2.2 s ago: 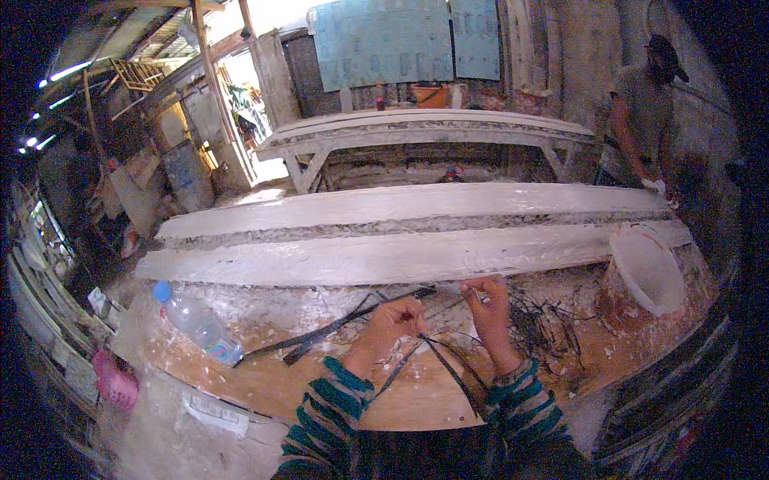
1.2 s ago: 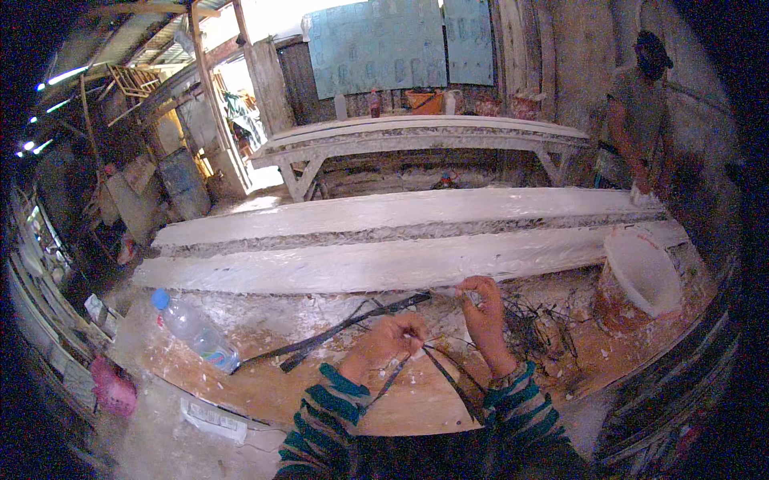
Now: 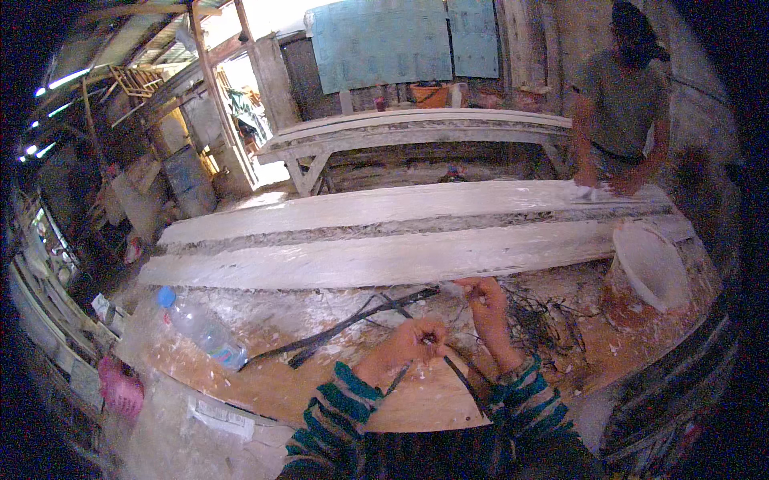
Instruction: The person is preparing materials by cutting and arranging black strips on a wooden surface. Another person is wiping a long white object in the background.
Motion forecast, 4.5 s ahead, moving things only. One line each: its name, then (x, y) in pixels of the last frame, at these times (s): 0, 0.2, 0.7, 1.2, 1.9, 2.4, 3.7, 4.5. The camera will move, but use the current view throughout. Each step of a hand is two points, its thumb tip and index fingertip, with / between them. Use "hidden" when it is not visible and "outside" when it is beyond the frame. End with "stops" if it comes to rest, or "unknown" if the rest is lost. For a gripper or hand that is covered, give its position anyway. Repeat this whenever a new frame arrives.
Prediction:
thin black plastic strip: (440, 342) (422, 314) (425, 333) (447, 342) (427, 331) (431, 311) (423, 337) (429, 324)
left hand: (444, 349)/(443, 345) (414, 306)/(411, 307) (404, 304)/(408, 299) (450, 352)/(448, 348) (390, 290)/(387, 291) (413, 303)/(411, 306) (375, 285)/(375, 281) (427, 328)/(423, 322)
right hand: (466, 292)/(464, 286) (471, 288)/(473, 286) (432, 346)/(430, 339) (463, 292)/(470, 289) (443, 328)/(438, 329) (454, 308)/(465, 305) (425, 339)/(426, 346) (452, 310)/(447, 307)

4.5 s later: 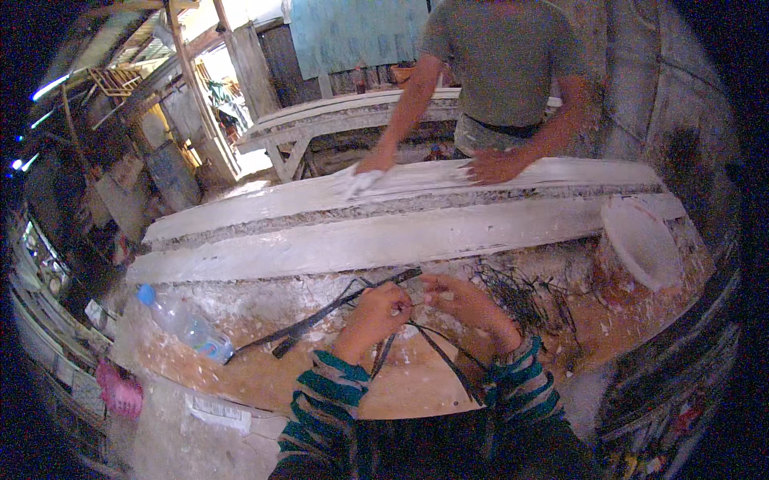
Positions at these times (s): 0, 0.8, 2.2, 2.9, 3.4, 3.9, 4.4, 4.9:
thin black plastic strip: (411, 307) (436, 255) (422, 260) (419, 272) (408, 291) (409, 297) (405, 300) (403, 291)
left hand: (410, 311)/(406, 305) (380, 280)/(382, 273) (416, 297)/(418, 292) (417, 299)/(419, 296) (404, 287)/(407, 289) (404, 289)/(405, 290) (400, 285)/(397, 289) (400, 285)/(395, 288)
right hand: (433, 291)/(429, 289) (513, 239)/(502, 235) (422, 294)/(429, 291) (422, 291)/(426, 292) (418, 306)/(417, 294) (416, 312)/(415, 304) (411, 308)/(414, 304) (416, 299)/(414, 290)

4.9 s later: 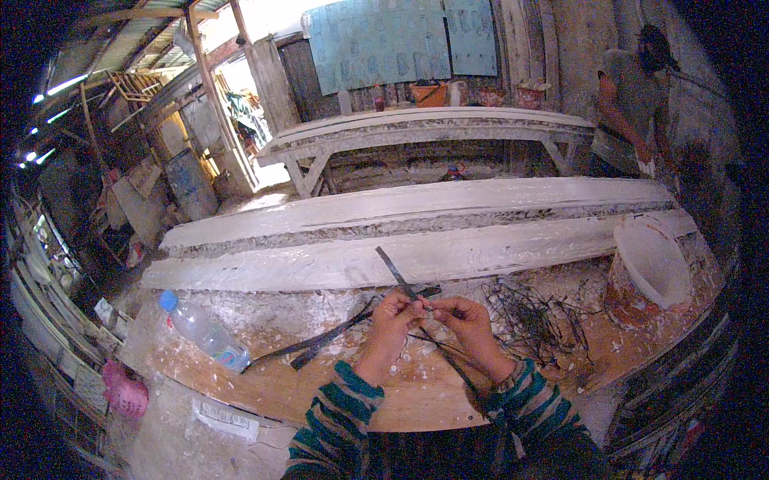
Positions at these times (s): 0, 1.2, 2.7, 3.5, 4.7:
thin black plastic strip: (423, 308) (437, 305) (439, 310) stops
left hand: (420, 303)/(415, 305) (432, 313)/(429, 308) (435, 317)/(424, 307) (430, 313)/(426, 303) (432, 313)/(431, 307)
right hand: (436, 316)/(434, 307) (442, 323)/(442, 315) (445, 306)/(451, 303) (439, 314)/(441, 307) (445, 313)/(441, 310)

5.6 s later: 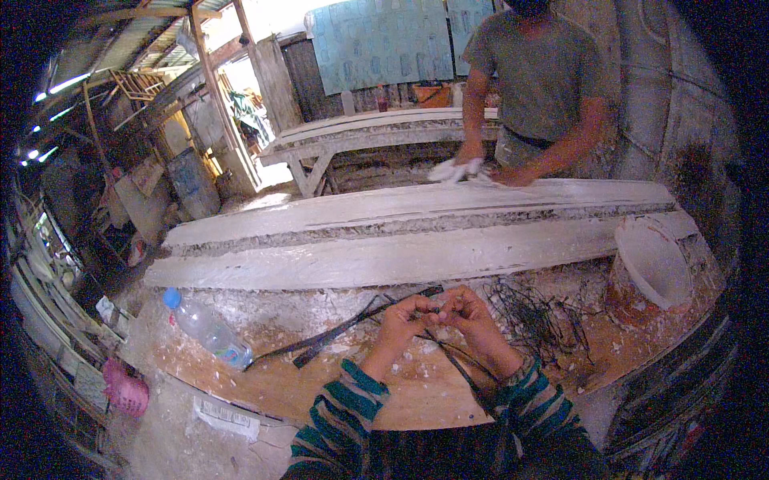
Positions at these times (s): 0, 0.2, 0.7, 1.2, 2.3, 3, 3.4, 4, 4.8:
thin black plastic strip: (436, 312) (432, 315) (427, 314) (427, 313) (421, 310) (437, 295) (409, 332) (445, 313) (429, 320)
left hand: (439, 316)/(437, 309) (436, 317)/(436, 314) (418, 302)/(419, 303) (408, 296)/(409, 290) (396, 295)/(394, 286) (414, 304)/(408, 307) (400, 293)/(393, 294) (431, 331)/(423, 330) (414, 310)/(414, 308)
right hand: (443, 313)/(444, 309) (437, 320)/(439, 316) (435, 316)/(448, 313) (433, 325)/(435, 320) (453, 315)/(440, 307) (467, 294)/(465, 288) (424, 354)/(419, 349) (468, 290)/(472, 284) (439, 339)/(446, 337)

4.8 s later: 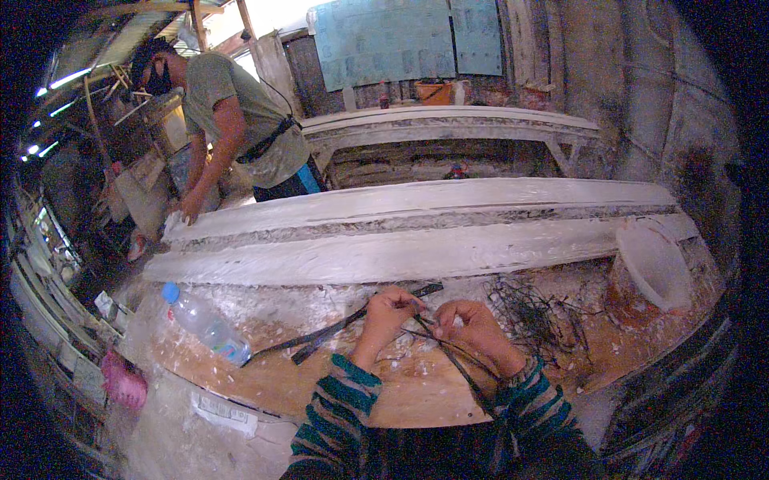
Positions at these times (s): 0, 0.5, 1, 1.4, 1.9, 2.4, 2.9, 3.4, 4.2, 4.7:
thin black plastic strip: (429, 317) (439, 295) (421, 320) (460, 321) (411, 312) (449, 317) (447, 320) (407, 312) (466, 318) (430, 293)
left hand: (413, 307)/(414, 304) (418, 310)/(415, 309) (404, 299)/(407, 295) (446, 350)/(449, 344) (392, 289)/(389, 290) (442, 324)/(442, 324) (444, 338)/(437, 341) (392, 288)/(390, 289) (462, 349)/(458, 347) (402, 291)/(402, 291)
right hand: (438, 336)/(446, 334) (466, 288)/(468, 285) (430, 337)/(431, 331) (472, 288)/(477, 288) (428, 342)/(426, 334) (455, 305)/(460, 304) (461, 297)/(461, 290) (423, 348)/(418, 342) (470, 290)/(472, 289) (459, 297)/(460, 297)

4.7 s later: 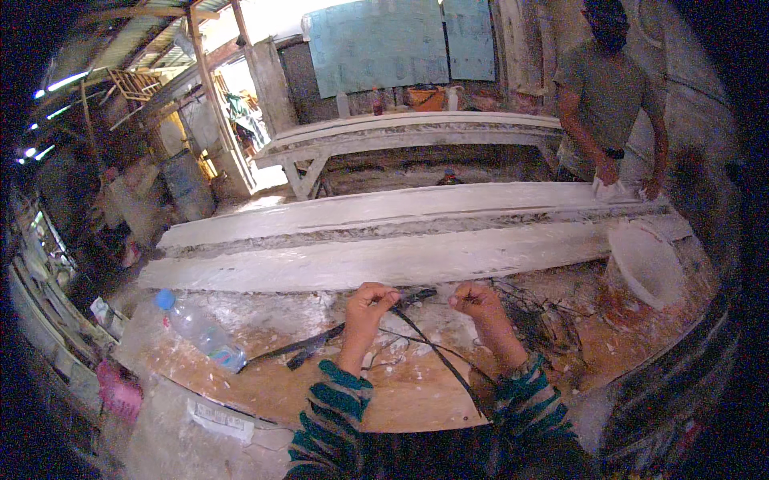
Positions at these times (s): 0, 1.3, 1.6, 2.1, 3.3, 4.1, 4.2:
thin black plastic strip: (423, 299) (436, 306) (460, 316) (427, 293) (429, 344) (417, 282) (417, 284)
left hand: (395, 297)/(395, 296) (422, 319)/(419, 318) (448, 346)/(443, 342) (402, 301)/(401, 301) (420, 345)/(420, 339) (372, 287)/(371, 281) (373, 287)/(372, 282)
right hand: (452, 302)/(453, 302) (453, 305)/(460, 302) (465, 294)/(467, 289) (453, 300)/(456, 297) (508, 275)/(468, 285) (468, 284)/(463, 303) (471, 282)/(466, 300)

